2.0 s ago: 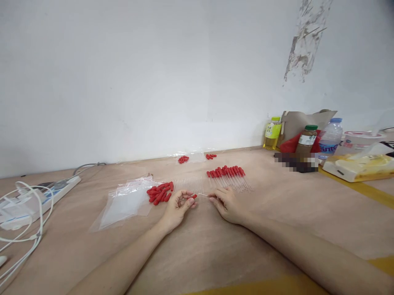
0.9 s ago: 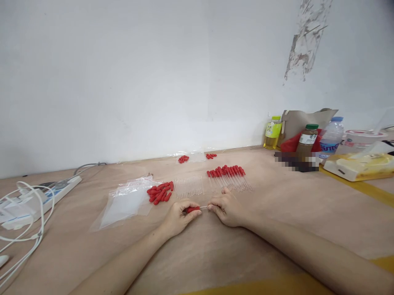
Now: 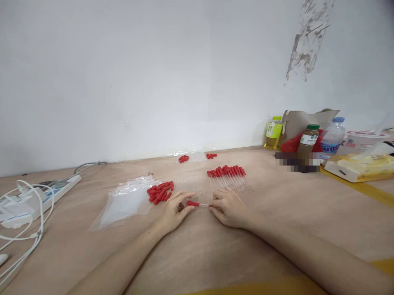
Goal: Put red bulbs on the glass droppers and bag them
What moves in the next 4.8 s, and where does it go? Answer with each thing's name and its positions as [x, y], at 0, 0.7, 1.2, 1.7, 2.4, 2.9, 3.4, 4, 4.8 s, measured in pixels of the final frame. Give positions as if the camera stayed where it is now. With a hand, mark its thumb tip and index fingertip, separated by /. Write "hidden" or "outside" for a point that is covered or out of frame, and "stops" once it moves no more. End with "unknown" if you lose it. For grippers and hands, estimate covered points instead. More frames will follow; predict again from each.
red rubber bulb: hidden hidden hidden hidden hidden [158, 193] [198, 204] [195, 205] [197, 215]
glass dropper tube: hidden hidden hidden hidden [204, 174] [219, 187] [213, 197] [209, 204] [210, 213]
left hand: [194, 206]/[195, 196] [194, 208]/[195, 210] [194, 208]/[196, 210] [194, 208]/[195, 210] [184, 198]/[182, 202] [163, 192]/[158, 198] [197, 204]/[196, 204] [201, 206]/[203, 207] [203, 215]/[204, 220]
right hand: [212, 208]/[212, 211] [213, 179]/[215, 185] [212, 181]/[217, 188] [203, 182]/[206, 177] [207, 180]/[207, 175] [225, 190]/[220, 189] [219, 199]/[212, 198] [214, 206]/[205, 203] [212, 212]/[208, 218]

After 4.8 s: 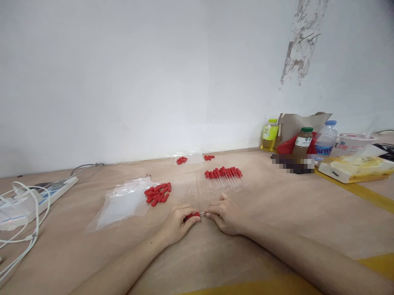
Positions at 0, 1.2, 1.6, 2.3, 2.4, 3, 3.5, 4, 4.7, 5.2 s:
red rubber bulb: hidden hidden hidden hidden hidden [164, 196] [187, 200] [190, 204] [192, 213] [192, 211]
glass dropper tube: hidden hidden hidden hidden [203, 181] [218, 189] [215, 193] [204, 203] [204, 209] [204, 210]
left hand: [200, 216]/[201, 220] [195, 215]/[198, 214] [195, 215]/[198, 214] [194, 215]/[198, 214] [195, 216]/[198, 215] [168, 198]/[165, 197] [186, 202]/[186, 199] [193, 205]/[197, 205] [198, 213]/[199, 217] [196, 213]/[199, 215]
right hand: [208, 213]/[205, 219] [212, 177]/[215, 185] [210, 178]/[213, 180] [204, 181]/[205, 184] [206, 179]/[208, 180] [223, 191]/[218, 190] [219, 194]/[216, 194] [210, 206]/[209, 208] [210, 207]/[207, 212] [207, 209]/[209, 218]

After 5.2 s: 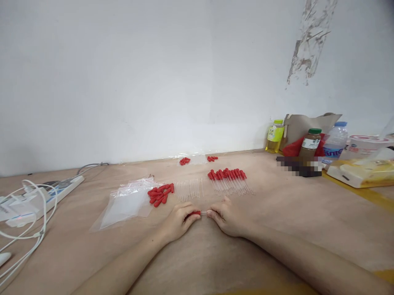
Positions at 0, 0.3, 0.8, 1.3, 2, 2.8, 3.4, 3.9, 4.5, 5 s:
red rubber bulb: hidden hidden hidden hidden hidden hidden hidden [177, 190] [189, 201] [190, 206]
glass dropper tube: hidden hidden hidden hidden hidden [212, 182] [221, 191] [223, 192] [205, 199] [204, 204]
left hand: [200, 215]/[202, 217] [195, 211]/[201, 203] [195, 214]/[198, 212] [196, 214]/[198, 214] [195, 215]/[198, 214] [179, 194]/[177, 197] [174, 188]/[174, 185] [180, 190]/[178, 190] [194, 205]/[193, 202] [196, 209]/[198, 207]
right hand: [210, 211]/[213, 220] [212, 215]/[214, 219] [221, 177]/[223, 185] [217, 180]/[223, 187] [210, 182]/[211, 184] [215, 185]/[214, 185] [229, 194]/[223, 192] [230, 195]/[226, 196] [210, 202]/[207, 204] [208, 206]/[204, 209]

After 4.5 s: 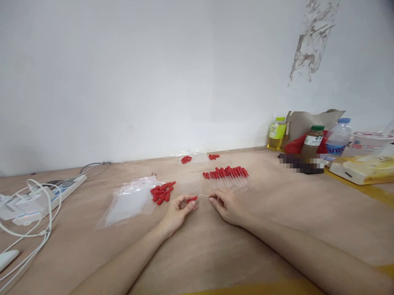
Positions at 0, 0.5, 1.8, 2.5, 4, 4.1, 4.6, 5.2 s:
glass dropper tube: [207, 197] [207, 202] [208, 206] hidden hidden hidden hidden hidden
glass dropper tube: hidden hidden hidden hidden hidden [204, 179] [219, 184] [226, 187]
pile of red bulbs on a plastic bag: [163, 193] [163, 193] [163, 193] [163, 193] [172, 189] [173, 189] [173, 191] [174, 193]
left hand: [197, 203]/[195, 200] [199, 206]/[201, 205] [194, 206]/[200, 197] [194, 209]/[197, 208] [182, 191]/[179, 182] [184, 191]/[181, 183] [180, 179]/[178, 179] [183, 176]/[182, 179]
right hand: [212, 199]/[209, 201] [211, 204]/[207, 206] [209, 205]/[211, 210] [214, 178]/[218, 179] [205, 186]/[204, 182] [206, 184]/[205, 181] [224, 189]/[220, 183] [230, 192]/[227, 185]

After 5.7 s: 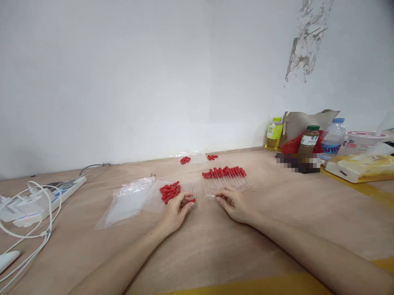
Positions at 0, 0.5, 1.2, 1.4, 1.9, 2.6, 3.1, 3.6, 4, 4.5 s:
red rubber bulb: [190, 201] [193, 205] [195, 211] [196, 213] [195, 209] hidden hidden hidden hidden hidden
glass dropper tube: [214, 196] [206, 205] [207, 210] [208, 211] [206, 209] hidden hidden hidden hidden hidden
red rubber bulb: hidden hidden hidden hidden hidden hidden hidden [166, 199] [171, 200] [194, 207]
glass dropper tube: hidden hidden hidden hidden hidden hidden hidden hidden [208, 173] [214, 194]
left hand: [193, 203]/[194, 198] [197, 207]/[201, 208] [199, 212]/[201, 214] [200, 214]/[201, 217] [198, 212]/[202, 212] [194, 211]/[190, 215] [181, 201]/[179, 202] [170, 200]/[168, 200] [175, 199]/[179, 196] [200, 208]/[197, 210]
right hand: [219, 198]/[214, 198] [212, 206]/[207, 207] [212, 208]/[211, 213] [211, 210]/[213, 215] [209, 211]/[210, 215] [210, 178]/[212, 183] [207, 180]/[209, 183] [204, 183]/[206, 187] [210, 174]/[211, 176] [220, 198]/[216, 200]

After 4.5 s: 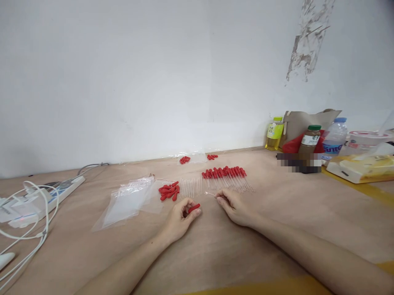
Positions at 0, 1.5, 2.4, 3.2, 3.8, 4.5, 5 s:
glass dropper tube: [214, 194] [208, 209] [211, 215] hidden hidden hidden hidden
red rubber bulb: hidden hidden hidden hidden [174, 198] [170, 198] [192, 210]
glass dropper tube: hidden hidden hidden hidden hidden [211, 176] [216, 194]
left hand: [200, 209]/[197, 211] [201, 213]/[201, 217] [195, 209]/[197, 197] [194, 213]/[196, 213] [195, 214]/[197, 214] [175, 197]/[172, 200] [192, 210]/[190, 210]
right hand: [220, 199]/[216, 200] [214, 208]/[216, 215] [213, 214]/[213, 219] [212, 177]/[215, 181] [202, 180]/[204, 181] [213, 178]/[215, 181] [221, 196]/[216, 197]

